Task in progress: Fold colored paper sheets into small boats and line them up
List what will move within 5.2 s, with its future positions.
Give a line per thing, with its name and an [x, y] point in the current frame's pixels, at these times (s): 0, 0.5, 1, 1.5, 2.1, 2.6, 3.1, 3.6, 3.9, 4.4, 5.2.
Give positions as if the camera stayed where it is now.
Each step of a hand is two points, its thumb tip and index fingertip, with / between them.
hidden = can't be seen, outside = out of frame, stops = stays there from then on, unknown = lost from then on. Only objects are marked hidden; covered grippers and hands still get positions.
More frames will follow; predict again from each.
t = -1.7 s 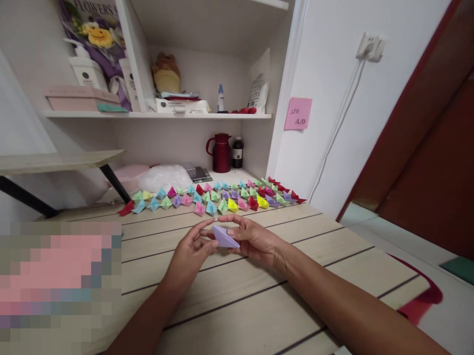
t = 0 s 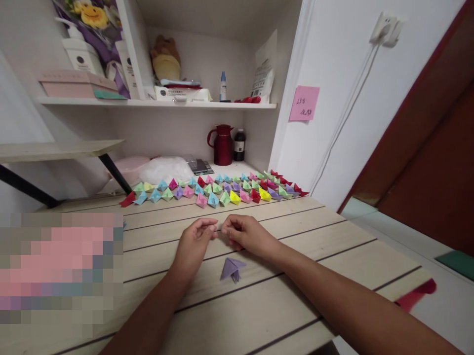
folded purple paper: [232, 268] [232, 273] [226, 233] [223, 232] [222, 231] [225, 231] [223, 231] [223, 233] [226, 238] [226, 240] [228, 242]
left hand: [218, 227]/[218, 223] [221, 232]/[224, 237] [226, 231]/[230, 235] [226, 235]/[225, 246] [225, 234]/[224, 239] [227, 229]/[226, 237] [220, 227]/[218, 232] [224, 225]/[229, 231] [227, 231]/[233, 227] [227, 232]/[234, 234] [228, 232]/[229, 237]
right hand: [220, 232]/[226, 237] [237, 291]/[210, 274] [221, 239]/[224, 238] [231, 212]/[224, 225] [223, 236]/[229, 230] [223, 230]/[232, 229] [226, 223]/[230, 232] [225, 231]/[214, 228] [227, 236]/[215, 233] [230, 242]/[216, 236] [234, 236]/[221, 234]

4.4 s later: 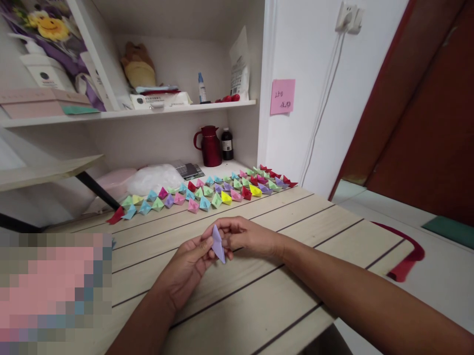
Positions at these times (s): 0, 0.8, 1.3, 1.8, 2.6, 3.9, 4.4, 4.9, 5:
left hand: [217, 236]/[225, 237] [219, 237]/[221, 241] [213, 235]/[216, 238] [214, 235]/[218, 239] [216, 236]/[221, 241] [210, 231]/[217, 233] [217, 237]/[218, 239] stops
right hand: [219, 248]/[206, 243] [225, 240]/[212, 239] [218, 232]/[207, 235] [218, 234]/[207, 237] [219, 237]/[207, 238] [222, 233]/[211, 234] [221, 232]/[210, 233] [222, 214]/[219, 210] [217, 233]/[218, 224]

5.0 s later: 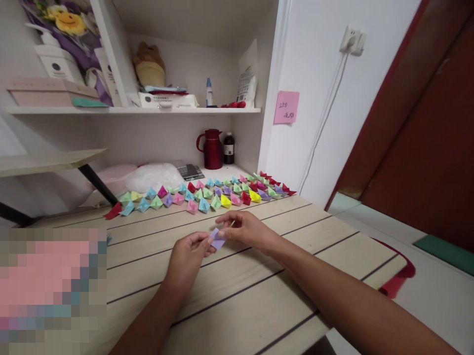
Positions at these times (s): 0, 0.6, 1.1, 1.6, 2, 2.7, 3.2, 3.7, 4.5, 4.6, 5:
folded purple paper: [217, 239] [214, 231] [202, 229] [207, 231] [209, 231] [211, 237] [216, 240] [219, 241] [219, 231] stops
left hand: [217, 240]/[215, 239] [213, 232]/[208, 229] [206, 232]/[205, 233] [210, 232]/[211, 240] [210, 232]/[212, 241] [212, 241]/[211, 245] [216, 240]/[215, 241] [214, 250]/[216, 246] [211, 243]/[215, 242] [211, 243]/[215, 241] [209, 241]/[215, 235]
right hand: [217, 234]/[218, 226] [213, 229]/[223, 233] [221, 216]/[210, 242] [209, 239]/[216, 249] [211, 235]/[214, 249] [213, 243]/[212, 231] [215, 238]/[220, 241] [217, 245]/[214, 233] [221, 226]/[219, 228] [221, 224]/[220, 226] [219, 227]/[218, 230]

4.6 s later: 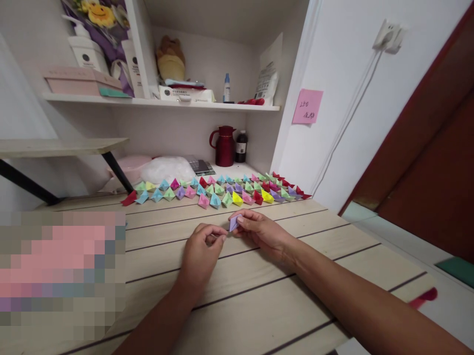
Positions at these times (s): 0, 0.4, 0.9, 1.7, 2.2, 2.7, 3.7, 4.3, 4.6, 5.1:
folded purple paper: [233, 224] [232, 226] [232, 222] [226, 233] [225, 226] [224, 236] stops
left hand: [224, 236]/[227, 235] [222, 235]/[227, 229] [225, 233]/[228, 232] [222, 227]/[224, 233] [219, 225]/[220, 227] [219, 234]/[219, 231] [218, 235]/[223, 234] [220, 236]/[223, 237] [222, 236]/[224, 240] [212, 232]/[215, 231]
right hand: [236, 219]/[234, 221] [234, 221]/[232, 225] [234, 217]/[230, 217] [229, 228]/[221, 229] [227, 231]/[227, 223] [229, 237]/[227, 237] [227, 235]/[224, 233] [228, 236]/[228, 236] [229, 236]/[227, 237] [232, 229]/[232, 231]

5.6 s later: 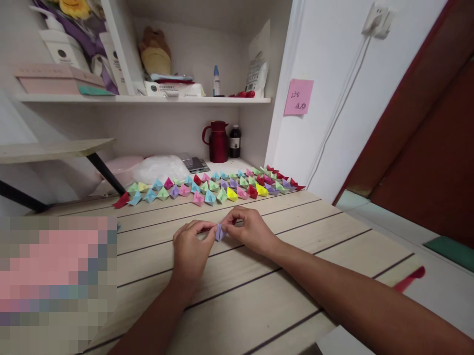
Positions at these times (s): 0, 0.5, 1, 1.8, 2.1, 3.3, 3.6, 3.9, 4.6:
right hand: [225, 226]/[225, 229] [224, 230]/[224, 233] [225, 232]/[223, 235] [228, 224]/[229, 227] [227, 227]/[228, 230] [226, 228]/[223, 230] [226, 231]/[224, 232] [227, 230]/[224, 232] [225, 225]/[223, 217]

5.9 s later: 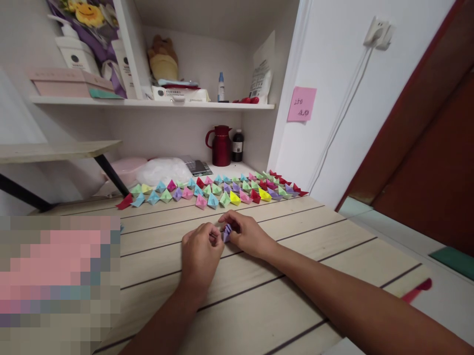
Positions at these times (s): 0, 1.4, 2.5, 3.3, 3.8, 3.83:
right hand: [232, 237]/[221, 226] [229, 234]/[221, 229] [230, 237]/[224, 230] [230, 235]/[226, 235] [230, 240]/[229, 238] [230, 240]/[229, 237]

